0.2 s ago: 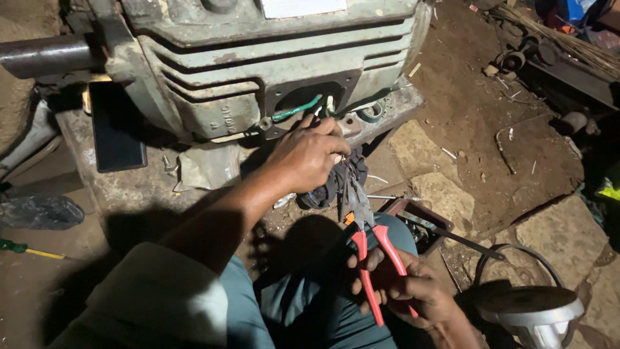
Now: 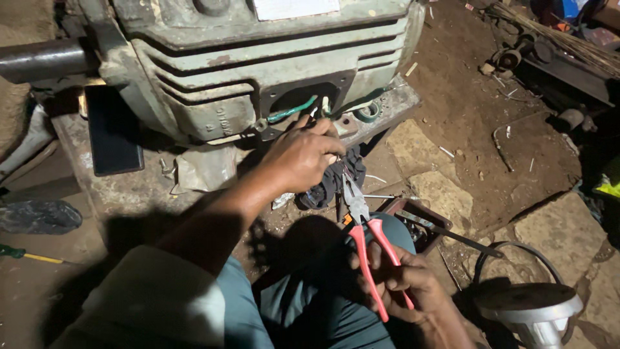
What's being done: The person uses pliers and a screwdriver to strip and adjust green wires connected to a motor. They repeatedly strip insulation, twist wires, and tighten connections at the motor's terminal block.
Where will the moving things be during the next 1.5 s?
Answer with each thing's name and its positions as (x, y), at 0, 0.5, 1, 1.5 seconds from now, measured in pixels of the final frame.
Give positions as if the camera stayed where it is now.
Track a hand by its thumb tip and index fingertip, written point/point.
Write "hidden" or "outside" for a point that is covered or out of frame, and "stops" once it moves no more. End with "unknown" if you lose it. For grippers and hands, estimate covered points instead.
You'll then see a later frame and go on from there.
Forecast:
red-handled pliers: (367, 236) (420, 218) (397, 99) (406, 108)
left hand: (324, 158)/(343, 157) (330, 157)/(346, 154) (320, 170)/(325, 147) (338, 168)/(336, 154)
right hand: (396, 285)/(371, 260) (436, 269)/(419, 250) (391, 116)/(402, 104) (355, 172)/(344, 173)

